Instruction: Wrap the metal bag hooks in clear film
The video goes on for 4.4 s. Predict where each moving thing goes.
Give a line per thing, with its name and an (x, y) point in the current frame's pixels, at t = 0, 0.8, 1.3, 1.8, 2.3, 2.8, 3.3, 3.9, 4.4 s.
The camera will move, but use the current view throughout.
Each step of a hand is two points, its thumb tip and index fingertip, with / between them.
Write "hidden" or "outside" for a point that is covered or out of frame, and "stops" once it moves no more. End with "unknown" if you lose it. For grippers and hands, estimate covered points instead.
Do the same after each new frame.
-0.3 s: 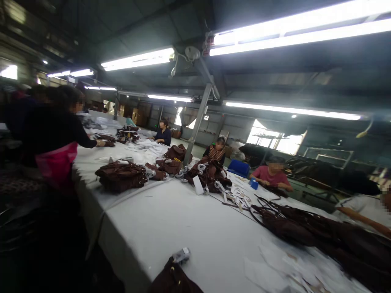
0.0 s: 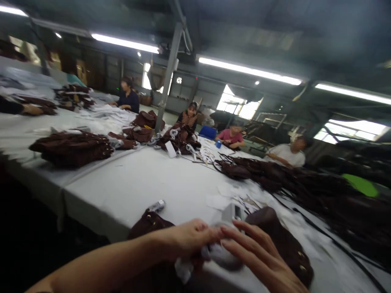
brown drawstring bag with gold eyelets: (152, 240) (152, 240) (161, 256) (159, 233) (154, 228) stops
coiled film-wrapped bag strap: (224, 248) (237, 220) (279, 225) (339, 243) (304, 244) (307, 260) (257, 257) (265, 243) (254, 241)
left hand: (225, 230)/(214, 256) (235, 208)/(233, 223) (184, 268)/(192, 227) (164, 213)/(175, 214) (207, 208)/(212, 211) (274, 264)/(259, 267) (266, 275)/(257, 256) (263, 244)/(259, 241) (246, 240)/(242, 238)
right hand: (233, 286)/(222, 246) (241, 224)/(239, 210) (274, 218)/(272, 217) (321, 233)/(321, 233) (302, 239)/(296, 233) (310, 257)/(303, 248) (267, 262)/(259, 254) (273, 244)/(271, 235) (261, 241)/(258, 229)

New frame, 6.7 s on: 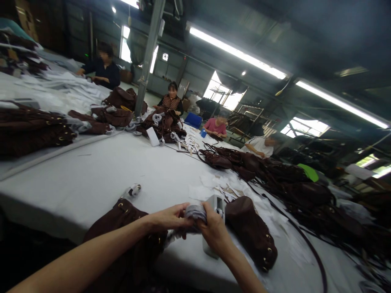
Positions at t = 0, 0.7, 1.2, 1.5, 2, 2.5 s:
coiled film-wrapped bag strap: (195, 214) (190, 218) (193, 214) (191, 218) (190, 225) (187, 203)
left hand: (196, 222)/(199, 216) (186, 244)/(195, 216) unknown
right hand: (200, 217)/(199, 213) (196, 217)/(192, 208) (196, 212)/(193, 205) (195, 218)/(192, 209) (194, 229)/(193, 216) (190, 206)/(191, 197)

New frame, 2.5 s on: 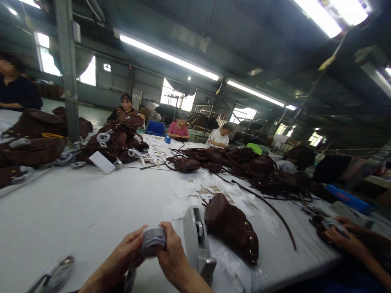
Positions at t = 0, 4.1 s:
coiled film-wrapped bag strap: (153, 241) (155, 213)
left hand: (146, 232)/(153, 229) (147, 209)/(152, 217)
right hand: (159, 244)/(158, 230) (198, 188)/(199, 184)

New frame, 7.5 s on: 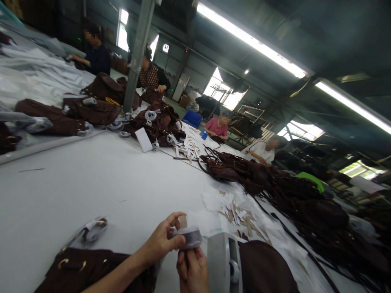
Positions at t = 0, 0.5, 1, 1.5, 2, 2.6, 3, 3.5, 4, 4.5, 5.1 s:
coiled film-wrapped bag strap: (188, 238) (187, 233) (187, 219) (173, 205) (177, 208) (172, 207) (179, 214) (180, 218) (172, 224) (173, 223) (180, 221)
small cardboard strip: (185, 228) (185, 243) (180, 219) (165, 203) (168, 207) (166, 205) (171, 212) (171, 213) (168, 211) (169, 212) (173, 216)
left hand: (184, 238)/(185, 219) (182, 229)/(181, 235) (179, 219)/(184, 223) (165, 203)/(171, 202) (170, 207)/(176, 207) (168, 205)/(174, 204) (174, 213)/(179, 210) (176, 215)/(180, 214) (172, 218)/(179, 212) stops
right hand: (188, 241)/(184, 250) (190, 234)/(185, 245) (186, 216)/(186, 237) (172, 196)/(178, 219) (175, 202)/(179, 222) (171, 201)/(176, 221) (177, 219)/(180, 232) (179, 231)/(180, 225) (178, 215)/(171, 220) (175, 214)/(171, 218) (178, 222)/(178, 228)

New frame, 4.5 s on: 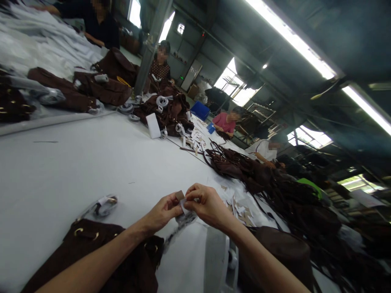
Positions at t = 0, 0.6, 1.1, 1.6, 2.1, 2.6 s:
coiled film-wrapped bag strap: (186, 211) (193, 210) (186, 207) (185, 216) (184, 224) (185, 221)
small cardboard strip: (182, 199) (187, 204) (181, 198) (185, 205) (189, 217) (192, 218)
left hand: (187, 206)/(191, 200) (188, 204)/(191, 199) (185, 202)/(189, 201) (190, 214)/(191, 210) (190, 228)/(193, 224) (188, 226)/(188, 221)
right hand: (188, 203)/(184, 206) (192, 211)/(190, 215) (193, 211)/(187, 212) (193, 210)/(190, 215) (192, 227)/(193, 223) (194, 220)/(192, 222)

